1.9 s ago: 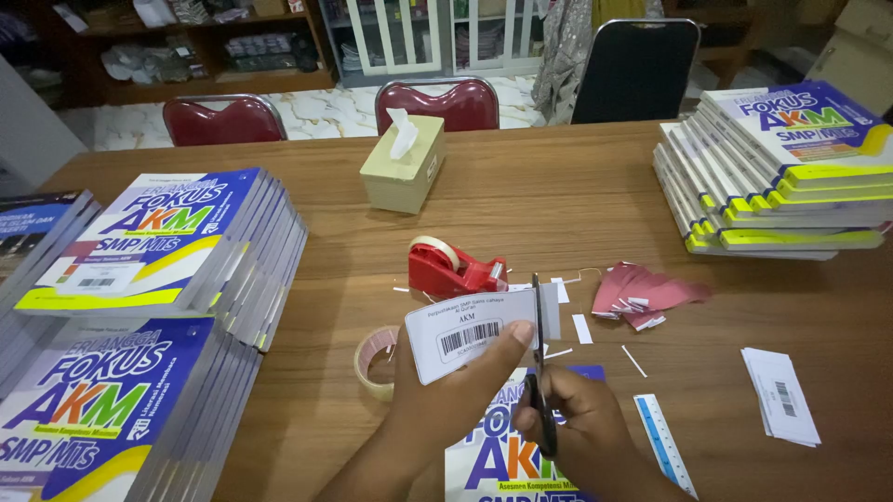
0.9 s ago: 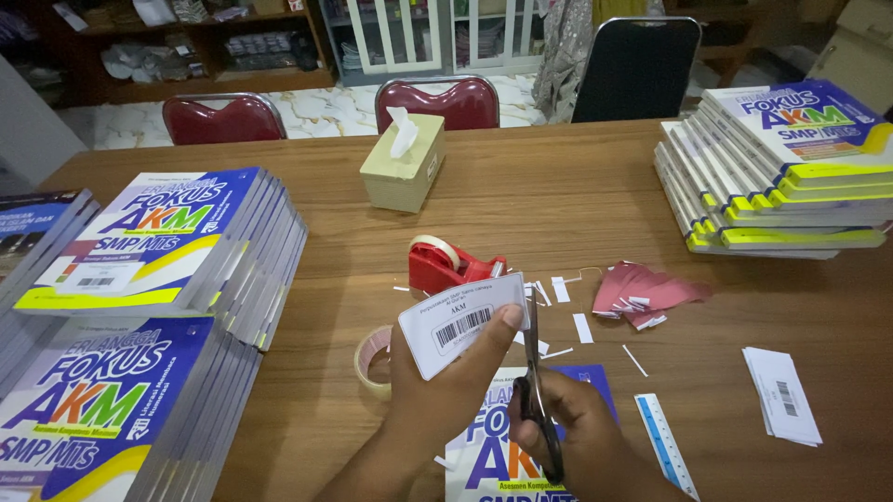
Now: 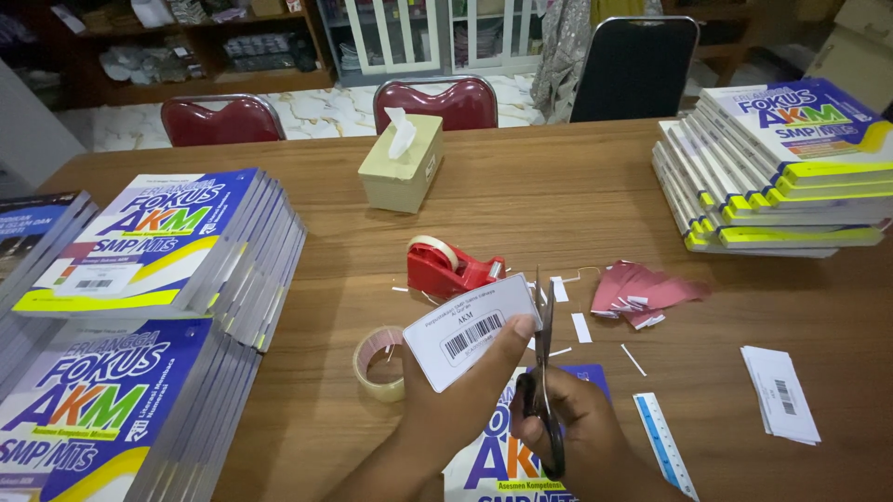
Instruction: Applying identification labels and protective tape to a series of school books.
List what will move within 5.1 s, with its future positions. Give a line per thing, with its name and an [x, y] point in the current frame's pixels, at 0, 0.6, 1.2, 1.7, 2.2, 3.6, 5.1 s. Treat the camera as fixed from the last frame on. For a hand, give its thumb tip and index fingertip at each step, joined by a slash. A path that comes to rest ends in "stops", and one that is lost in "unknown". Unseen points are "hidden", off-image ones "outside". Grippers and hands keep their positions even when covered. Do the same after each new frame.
white barcode label: [469, 328] [461, 325] [458, 325] [456, 325] [457, 326] [439, 307] [446, 315]
left hand: [519, 329]/[519, 328] [506, 329]/[507, 339] [504, 329]/[502, 343] [502, 322]/[500, 343] [504, 325]/[507, 334] [488, 313]/[488, 320] [494, 327]/[492, 324]

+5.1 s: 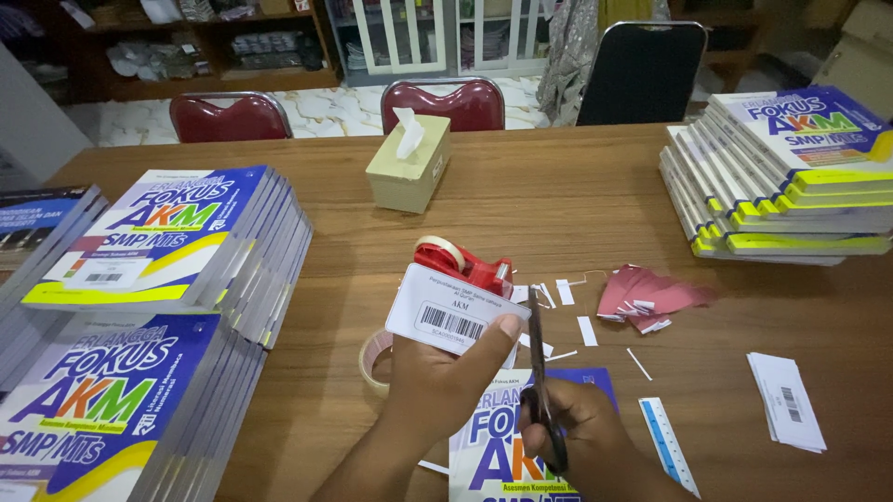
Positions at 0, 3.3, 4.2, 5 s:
white barcode label: [455, 314] outside outside outside
black-handled scissors: [539, 376] [681, 398] stops
left hand: [503, 326]/[501, 323] outside outside outside
right hand: [532, 426]/[531, 435] outside outside outside

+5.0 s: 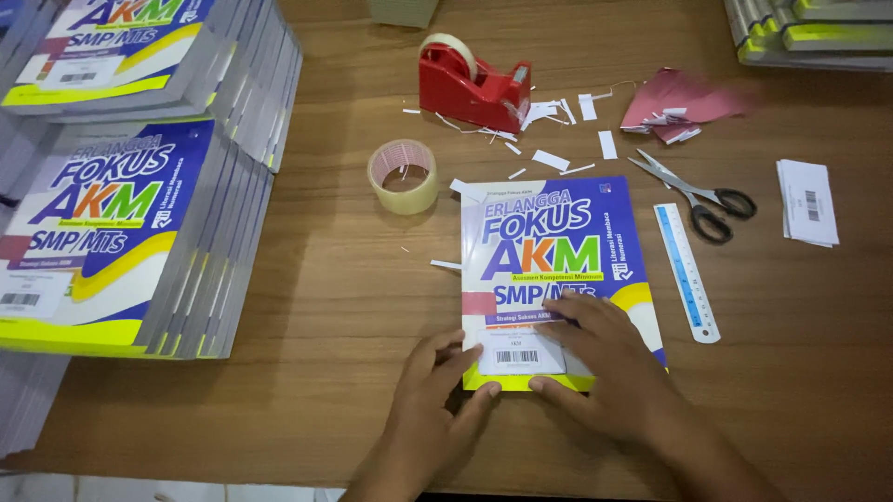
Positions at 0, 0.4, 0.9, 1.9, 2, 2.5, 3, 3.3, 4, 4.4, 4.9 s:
wide roll of clear tape: [402, 177] [402, 177] [402, 177] [394, 178] [387, 167] [621, 271] [705, 347] [688, 350] [669, 336] [632, 371] [629, 414]
left hand: [492, 391]/[480, 353] [491, 395]/[475, 350] [497, 403]/[471, 345] [495, 406]/[465, 343] [472, 398]/[454, 352] [416, 376]/[429, 391] [499, 383]/[488, 326] [499, 375]/[493, 329] [605, 444]/[570, 364] [621, 447]/[587, 340] [603, 413]/[601, 403]
right hand: [538, 385]/[540, 328] [537, 375]/[538, 327] [541, 384]/[540, 324] [415, 208]/[411, 188] [412, 205]/[396, 168] [656, 316]/[641, 283] [706, 412]/[725, 345] [689, 419]/[704, 349] [673, 408]/[685, 333] [622, 447]/[638, 387] [612, 489]/[611, 443]

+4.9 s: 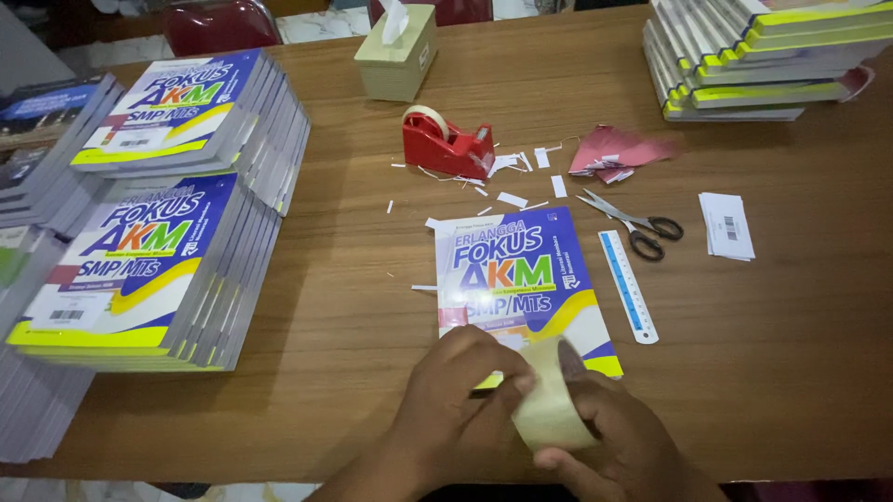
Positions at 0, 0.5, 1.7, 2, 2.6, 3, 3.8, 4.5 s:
wide roll of clear tape: [554, 395] [557, 371] [554, 360] [556, 354] [579, 357] [580, 353] [586, 370] [583, 367]
left hand: [523, 387]/[521, 378] [502, 377]/[492, 390] [457, 331]/[451, 298] [453, 337]/[455, 332] [459, 356]/[460, 363] [447, 353]/[450, 359] [449, 350]/[453, 349] [451, 356]/[430, 323]
right hand: [543, 461]/[547, 427] [548, 397]/[560, 339] [586, 430]/[561, 351] [586, 425]/[557, 347] [570, 389]/[580, 337] [587, 395]/[571, 329] [598, 417]/[572, 354] [580, 412]/[571, 391]

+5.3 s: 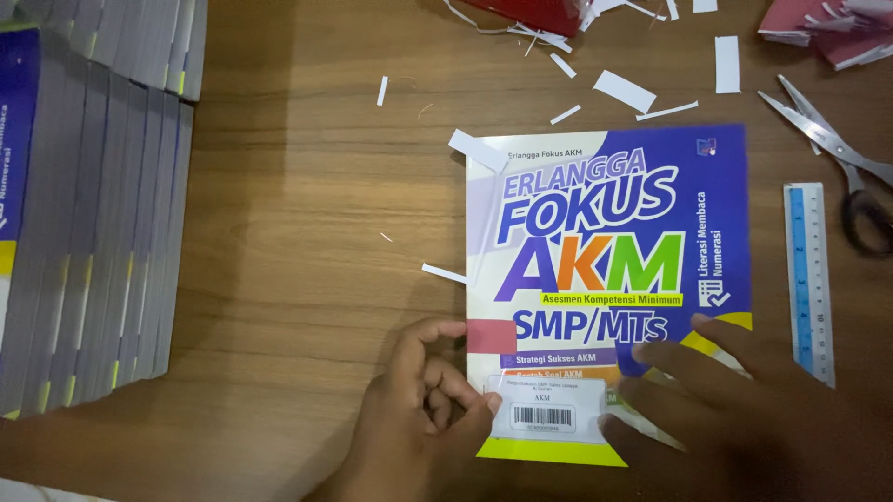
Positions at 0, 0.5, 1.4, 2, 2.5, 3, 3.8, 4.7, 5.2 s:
black-handled scissors: [844, 153] [844, 153] [844, 153] [844, 153] [844, 153] [844, 153] [844, 153] [862, 176] [859, 200]
wide roll of clear tape: [656, 425] [699, 417] [791, 401] [747, 428] [702, 457] [739, 447] [745, 442] [806, 452] [813, 457]
left hand: [490, 406]/[458, 329] [489, 401]/[460, 327] [493, 407]/[481, 367] outside/[539, 379] outside/[574, 396] outside/[601, 407] outside/[655, 352] [707, 444]/[754, 337] [729, 446]/[748, 320]
right hand: [677, 458]/[618, 425] [674, 435]/[616, 424] [697, 405]/[623, 406] [656, 478]/[643, 432] outside/[677, 403] [710, 477]/[736, 397] [746, 452]/[738, 392] outside outside

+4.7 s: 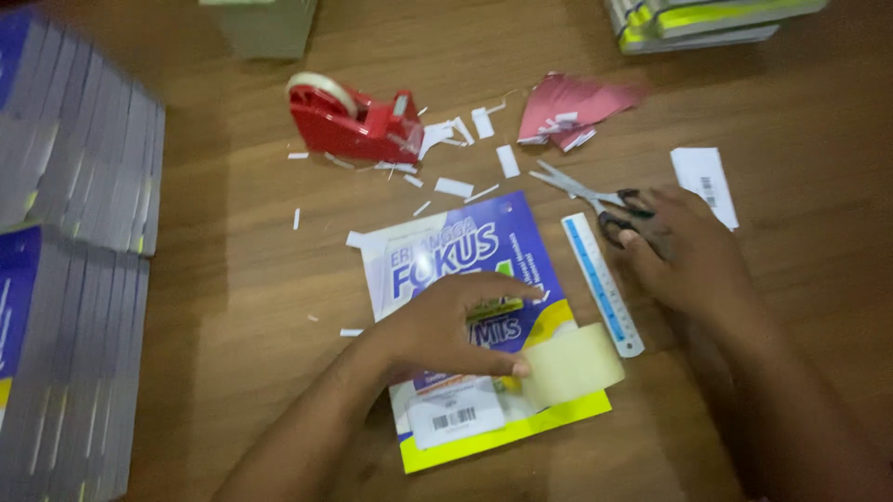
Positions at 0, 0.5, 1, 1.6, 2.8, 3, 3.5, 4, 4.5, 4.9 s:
black-handled scissors: [603, 199] [613, 214] [588, 263] [590, 261] [695, 289] [650, 454] [565, 466] [552, 451] stops
left hand: [513, 377]/[534, 305] [523, 372]/[530, 296] [532, 383]/[541, 259] [527, 374]/[535, 265] [521, 368]/[535, 273] [520, 368]/[532, 277] [526, 366]/[529, 279] [523, 369]/[526, 277] stops
right hand: [629, 244]/[641, 200] [625, 257]/[640, 232] [598, 314]/[628, 253] [610, 314]/[635, 253] [679, 367]/[690, 319] outside outside outside outside outside

